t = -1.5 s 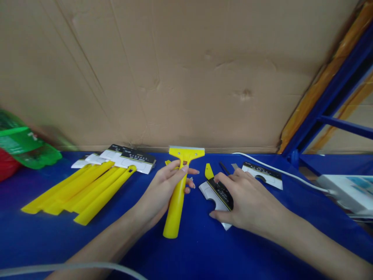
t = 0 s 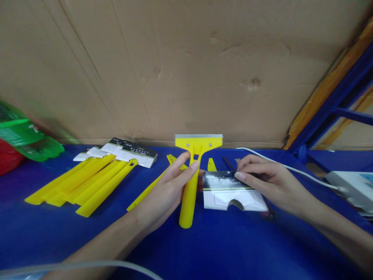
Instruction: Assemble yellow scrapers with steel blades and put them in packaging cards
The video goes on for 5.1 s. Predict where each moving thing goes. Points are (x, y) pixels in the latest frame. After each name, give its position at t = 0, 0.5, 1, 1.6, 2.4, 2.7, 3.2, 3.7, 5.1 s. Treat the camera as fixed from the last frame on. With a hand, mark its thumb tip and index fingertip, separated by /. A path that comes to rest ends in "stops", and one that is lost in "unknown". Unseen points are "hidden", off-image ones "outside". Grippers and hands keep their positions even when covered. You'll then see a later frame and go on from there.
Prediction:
assembled yellow scraper: (191, 180) (188, 184) (180, 165) (201, 179) (223, 217) (229, 206) (222, 202) (197, 178) (85, 189)
black and white packaging card: (233, 191) (216, 195) (220, 213) (217, 199) (219, 173) (214, 163) (210, 159) (217, 141) (121, 156)
left hand: (199, 162)/(195, 152) (203, 162)/(199, 157) (179, 149)/(171, 143) (198, 162)/(181, 138) (212, 170)/(219, 163) (178, 148)/(217, 159) (220, 185)/(210, 157) (214, 170)/(193, 152) (126, 173)/(112, 173)
right hand: (232, 174)/(236, 187) (230, 187)/(232, 201) (234, 201)/(238, 203) (230, 189)/(238, 194) (228, 164)/(230, 164) (221, 149)/(223, 148) (212, 146)/(219, 149) (224, 136)/(232, 138) (143, 152)/(145, 154)

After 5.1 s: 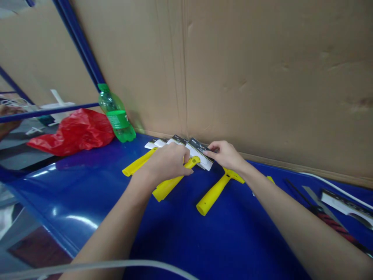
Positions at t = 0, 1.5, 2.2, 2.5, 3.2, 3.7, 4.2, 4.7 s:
assembled yellow scraper: (180, 176) (210, 181) stops
black and white packaging card: (200, 153) (223, 158) stops
yellow scraper body: (220, 187) (225, 190) (291, 207) (287, 204) (283, 205) (286, 210) (289, 208) (296, 212)
steel blade: (348, 203) (348, 203) (348, 203) (343, 205) (365, 203) outside outside outside
left hand: (192, 169)/(183, 166) (234, 177)/(232, 176) (306, 220)/(287, 196) (302, 216)/(289, 199) (302, 217)/(286, 200) (304, 223)/(290, 201) (293, 218)/(298, 203) (293, 219)/(315, 205)
right hand: (203, 152)/(206, 154) (358, 199)/(347, 192) (339, 206)/(328, 203) (332, 212)/(337, 212) unknown

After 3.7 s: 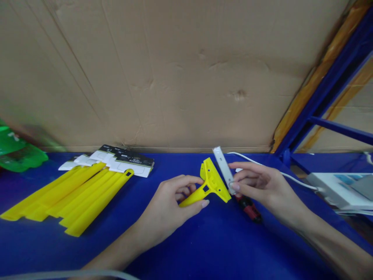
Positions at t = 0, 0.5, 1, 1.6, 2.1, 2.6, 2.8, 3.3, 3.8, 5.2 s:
steel blade: (224, 170) (225, 177) (223, 182) (221, 184) (220, 187) (221, 187) (220, 187) (224, 190) stops
left hand: (208, 201)/(205, 184) (203, 199)/(206, 185) (201, 201)/(210, 184) (200, 201)/(218, 187) (200, 201)/(219, 186) (201, 203)/(220, 186) (198, 204)/(219, 187) (198, 206)/(221, 190) (195, 204)/(220, 189) (198, 203)/(220, 190)
right hand: (229, 184)/(226, 169) (224, 196)/(225, 191) (219, 202)/(224, 201) (220, 201)/(218, 198) (219, 207)/(219, 199) (222, 195)/(223, 204) (221, 195)/(221, 202) (218, 202)/(223, 202) (217, 201)/(227, 202) (221, 197)/(221, 187)

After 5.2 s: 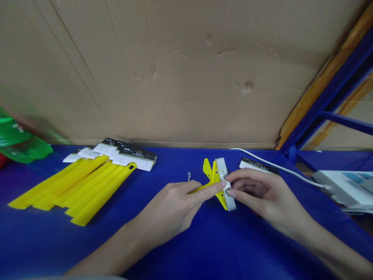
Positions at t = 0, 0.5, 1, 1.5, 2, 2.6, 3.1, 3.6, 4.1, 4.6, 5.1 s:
yellow scraper body: (202, 187) (201, 188) (193, 178) (181, 177) (177, 181) (178, 181) (178, 181) (182, 187) (182, 188) (183, 182) (179, 187)
steel blade: (226, 184) (227, 186) (217, 176) (200, 175) (194, 179) (196, 179) (198, 178) (196, 163) (200, 175) (202, 176) (204, 176)
yellow clamp plate: (207, 169) (207, 169) (207, 169) (207, 169) (205, 169) (211, 166) (198, 175) (196, 177) stops
left hand: (201, 197)/(224, 185) (196, 198)/(225, 187) (188, 189)/(213, 179) (175, 187)/(196, 176) (171, 191)/(192, 179) (172, 192)/(193, 181) (174, 191)/(194, 179) (180, 191)/(192, 180) (180, 194)/(191, 182) (180, 192)/(195, 184) (180, 193)/(193, 177)
right hand: (225, 192)/(225, 181) (223, 196)/(225, 173) (228, 160)/(226, 156) (216, 161)/(211, 161) (211, 176)/(209, 173) (212, 174)/(217, 168) (197, 183)/(197, 155) (196, 183)/(195, 159) (190, 189)/(196, 172) (193, 184)/(201, 168) (194, 184)/(201, 167)

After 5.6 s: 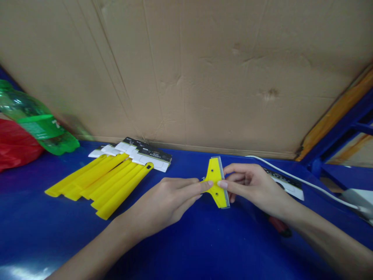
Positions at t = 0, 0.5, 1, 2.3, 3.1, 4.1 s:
yellow scraper body: (204, 183) (204, 183) (205, 185) (200, 186) (171, 186) (192, 186)
steel blade: (224, 182) (224, 182) (227, 184) (223, 184) (192, 181) (210, 194)
yellow clamp plate: (217, 183) (217, 183) (218, 185) (216, 184) (186, 181) (203, 189)
left hand: (200, 197)/(213, 189) (200, 195)/(211, 190) (203, 198)/(215, 194) (194, 192)/(212, 190) (170, 190)/(183, 186) (190, 197)/(203, 196)
right hand: (214, 188)/(219, 181) (217, 190)/(216, 185) (213, 191)/(222, 190) (211, 188)/(219, 187) (208, 181)/(199, 183) (206, 176)/(204, 186)

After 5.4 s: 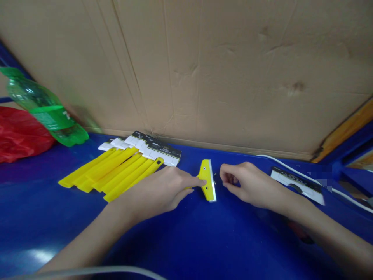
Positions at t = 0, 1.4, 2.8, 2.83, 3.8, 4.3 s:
yellow scraper body: (196, 181) (203, 173) (209, 179) (209, 180) (207, 187) (205, 181)
steel blade: (213, 180) (226, 175) (234, 181) (234, 181) (234, 183) (233, 177)
yellow clamp plate: (207, 180) (219, 174) (226, 181) (226, 181) (227, 183) (225, 176)
small silver screw: (205, 170) (215, 162) (223, 168) (223, 168) hidden hidden
small silver screw: (222, 183) (218, 184) (226, 192) (225, 192) hidden hidden
left hand: (193, 188)/(205, 187) (202, 187)/(215, 184) (203, 186)/(219, 186) (203, 187)/(219, 186) (189, 188)/(222, 197) (189, 185)/(222, 191)
right hand: (228, 181)/(227, 185) (216, 162)/(229, 156) (218, 177)/(227, 172) (218, 177)/(227, 172) (222, 184)/(226, 176) (221, 173)/(222, 167)

